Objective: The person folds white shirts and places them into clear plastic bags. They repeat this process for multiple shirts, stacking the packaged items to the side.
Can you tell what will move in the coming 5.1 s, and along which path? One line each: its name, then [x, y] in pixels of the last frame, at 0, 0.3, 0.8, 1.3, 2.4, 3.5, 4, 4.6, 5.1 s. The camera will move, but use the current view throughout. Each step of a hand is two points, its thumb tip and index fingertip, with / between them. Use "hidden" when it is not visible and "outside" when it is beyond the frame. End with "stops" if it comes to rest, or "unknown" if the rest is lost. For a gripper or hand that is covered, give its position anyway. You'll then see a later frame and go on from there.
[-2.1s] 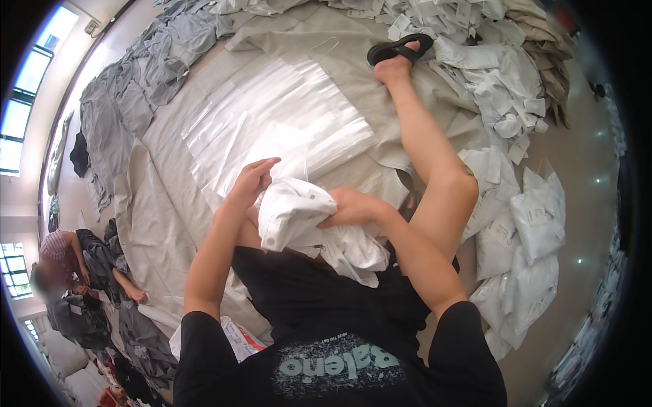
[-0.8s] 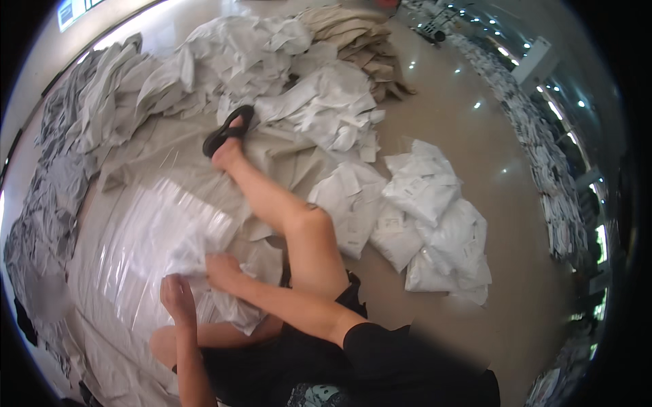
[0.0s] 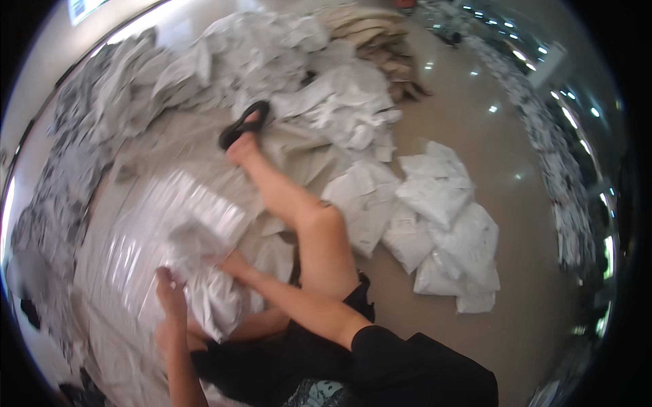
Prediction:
white folded shirt: [206, 277] [213, 268] [208, 257] [202, 248] [203, 238] [209, 246] [209, 250] [168, 254] [182, 270]
clear plastic bag: [196, 249] [201, 234] [202, 222] [197, 238] [202, 239] [210, 246] [209, 250] [166, 250] [181, 267]
left hand: [176, 278]/[170, 271] [192, 287]/[186, 280] [228, 298]/[220, 287] [217, 279]/[202, 267] [220, 287]/[215, 283] [222, 293]/[221, 292] [208, 290]/[208, 287] [108, 257]/[109, 257] [137, 280]/[139, 278]
right hand: [205, 257]/[206, 247] [213, 256]/[208, 259] [211, 237]/[212, 233] [212, 246]/[220, 233] [215, 263]/[208, 244] [233, 272]/[226, 248] [248, 236]/[246, 232] [202, 181]/[208, 184] [192, 235]/[173, 226]

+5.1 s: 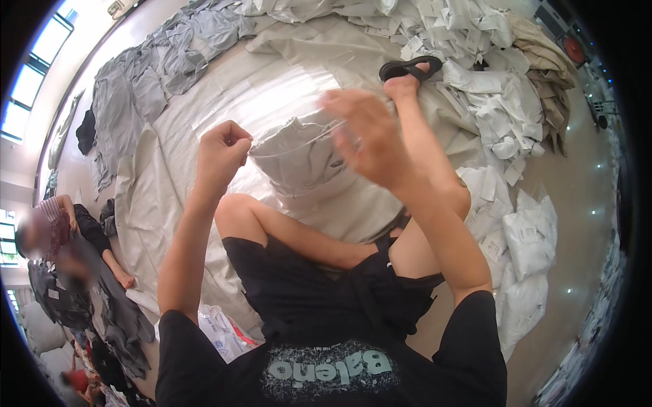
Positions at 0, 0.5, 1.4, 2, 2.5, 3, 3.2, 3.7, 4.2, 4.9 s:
white folded shirt: [301, 158] [304, 164] [335, 176] [328, 193] [318, 183] [301, 168] [296, 163] [334, 155] [338, 156] [293, 134]
clear plastic bag: [301, 155] [304, 164] [336, 173] [329, 189] [318, 179] [301, 165] [296, 160] [334, 155] [338, 156] [293, 134]
left hand: [244, 143]/[246, 142] [236, 174]/[240, 170] [340, 157]/[345, 146] [331, 142]/[323, 144] [279, 144]/[274, 146] [256, 148]/[253, 143] [241, 133]/[241, 129] [297, 180]/[297, 177] [325, 156]/[324, 136] [271, 110]/[275, 110]
right hand: [344, 129]/[332, 109] [341, 152]/[334, 118] [365, 155]/[361, 143] [343, 153]/[341, 153] [352, 144]/[353, 146] [361, 124]/[358, 122] [360, 106]/[356, 105] [354, 154]/[353, 133] [327, 149]/[333, 127] [339, 135]/[350, 136]

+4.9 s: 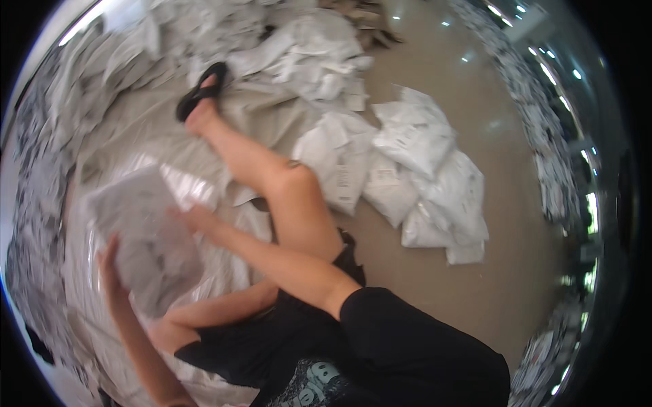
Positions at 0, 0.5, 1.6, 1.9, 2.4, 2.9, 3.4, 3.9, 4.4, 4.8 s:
white folded shirt: [146, 239] [266, 133] hidden hidden hidden hidden hidden hidden hidden hidden
clear plastic bag: [146, 239] [266, 133] hidden hidden hidden hidden hidden hidden hidden hidden
white collared shirt with black logo: hidden hidden [299, 31] outside [129, 268] [163, 325] [163, 329] [163, 336] [166, 331] [159, 335]
left hand: [116, 236]/[121, 229] [133, 248]/[140, 240] [169, 260]/[170, 256] [120, 234]/[118, 226] [93, 276]/[72, 272] [100, 363]/[101, 352] [55, 335]/[54, 338] [216, 397]/[199, 388] [204, 373]/[187, 368] [167, 390]/[161, 389]
right hand: [175, 211]/[190, 198] [306, 122]/[297, 124] outside outside [158, 157]/[135, 155] [287, 275]/[272, 289] [171, 322]/[149, 314] [228, 325]/[198, 306] [178, 340]/[152, 317] [226, 339]/[204, 321]

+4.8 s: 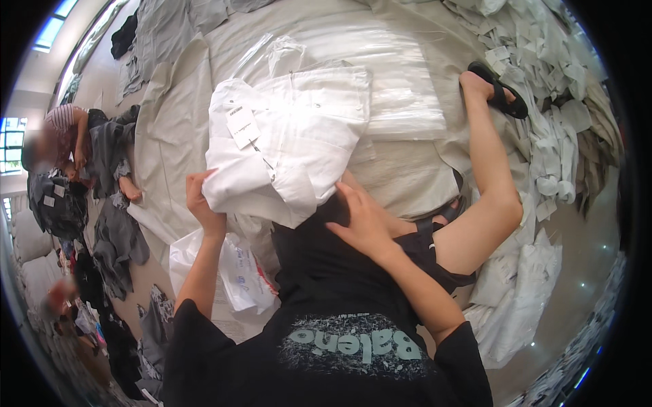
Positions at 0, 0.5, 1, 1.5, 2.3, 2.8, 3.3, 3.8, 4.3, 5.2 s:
white collared shirt with black logo: [285, 142] [251, 54] [344, 67] [353, 63] [349, 81] [354, 68] [367, 79] [379, 70] [382, 79] [382, 75]
left hand: [218, 179]/[214, 172] [134, 40]/[131, 35] outside outside [234, 97]/[218, 91] [207, 20]/[213, 22] [303, 118]/[291, 82] [323, 99]/[326, 83] [333, 53]/[340, 41] [354, 91]/[356, 65]
right hand: [334, 214]/[343, 184] [360, 3]/[351, 6] [477, 33]/[473, 24] outside [364, 83]/[358, 64] [300, 80]/[312, 61] [409, 88]/[404, 95] [417, 48]/[410, 51] [426, 81]/[418, 82] [442, 125]/[454, 121]

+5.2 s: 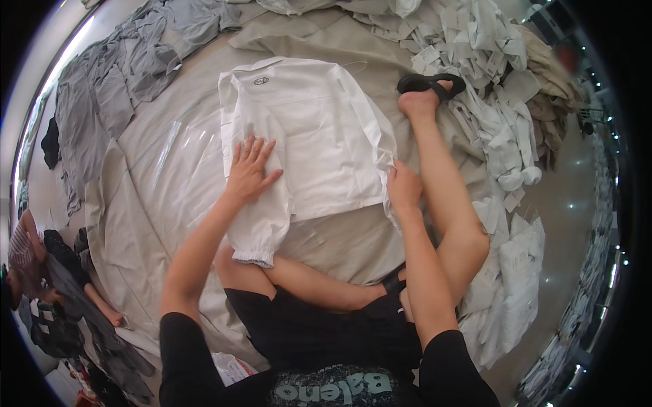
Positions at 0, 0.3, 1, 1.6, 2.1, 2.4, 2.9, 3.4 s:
white collared shirt with black logo: [304, 142] [281, 153] [247, 177] [256, 173] [263, 159] [267, 157] [285, 185] [283, 183]
left hand: [279, 171]/[273, 141] [253, 152]/[261, 146] [191, 193]/[205, 168] [272, 214]/[250, 179] [272, 184]/[266, 157] [280, 181]/[277, 156] [267, 172]/[268, 157] [251, 173]/[234, 182]
right hand: [384, 173]/[395, 161] [298, 164]/[294, 153] [285, 187]/[282, 172] [255, 153]/[250, 130] [284, 103]/[293, 90] [276, 70]/[278, 75] [347, 193]/[332, 190] [272, 187]/[273, 157]

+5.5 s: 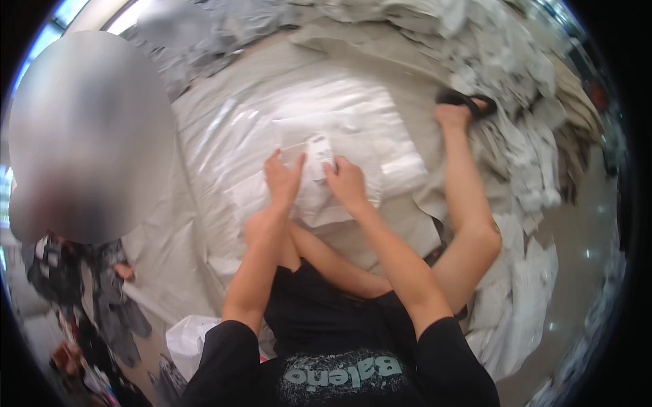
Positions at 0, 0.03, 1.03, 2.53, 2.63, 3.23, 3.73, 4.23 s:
white collared shirt with black logo: [321, 171] [316, 176] [338, 178] [394, 152] [403, 148] [391, 187] [416, 185] [413, 194]
clear plastic bag: hidden hidden hidden [306, 193] [305, 193] [324, 168] [326, 164] [322, 171]
left hand: [301, 155]/[279, 152] [301, 156]/[275, 154] [326, 165]/[287, 151] [335, 216]/[330, 213] [335, 227]/[331, 224] [351, 182]/[351, 178] [378, 183]/[374, 177] [324, 188]/[323, 183]
right hand: [322, 166]/[330, 158] [318, 167]/[328, 159] [359, 154]/[363, 148] [388, 150]/[396, 131] [402, 145]/[415, 119] [421, 175]/[431, 147] [426, 180]/[428, 156] [415, 191]/[410, 162]

